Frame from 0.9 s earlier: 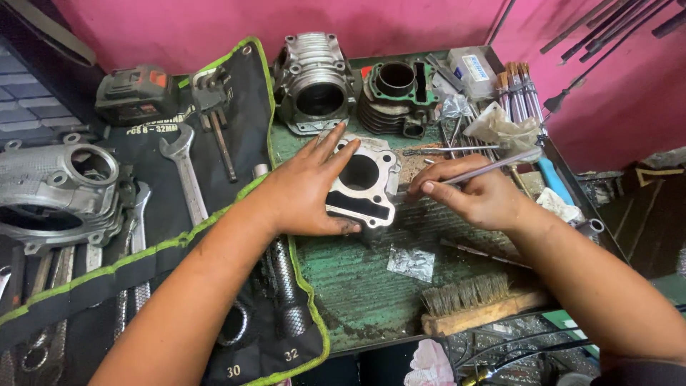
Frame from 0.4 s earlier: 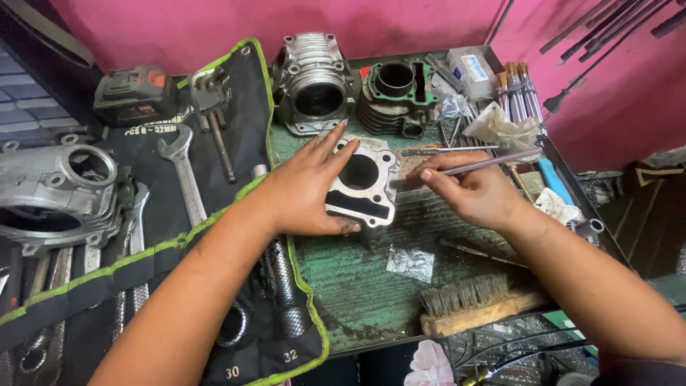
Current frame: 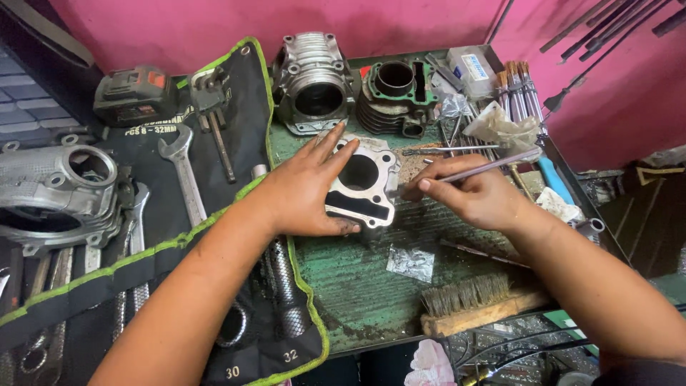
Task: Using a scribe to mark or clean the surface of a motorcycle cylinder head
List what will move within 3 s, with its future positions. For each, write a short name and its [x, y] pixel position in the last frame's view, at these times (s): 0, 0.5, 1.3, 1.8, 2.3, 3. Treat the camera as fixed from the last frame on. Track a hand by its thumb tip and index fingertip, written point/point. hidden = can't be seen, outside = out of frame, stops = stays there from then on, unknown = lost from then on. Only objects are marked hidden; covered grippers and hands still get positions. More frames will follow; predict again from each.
right hand: [418, 181]/[407, 190] [417, 176]/[410, 185] [422, 164]/[412, 168] [418, 175]/[411, 173] [418, 187]/[409, 184] [408, 195]/[414, 189]

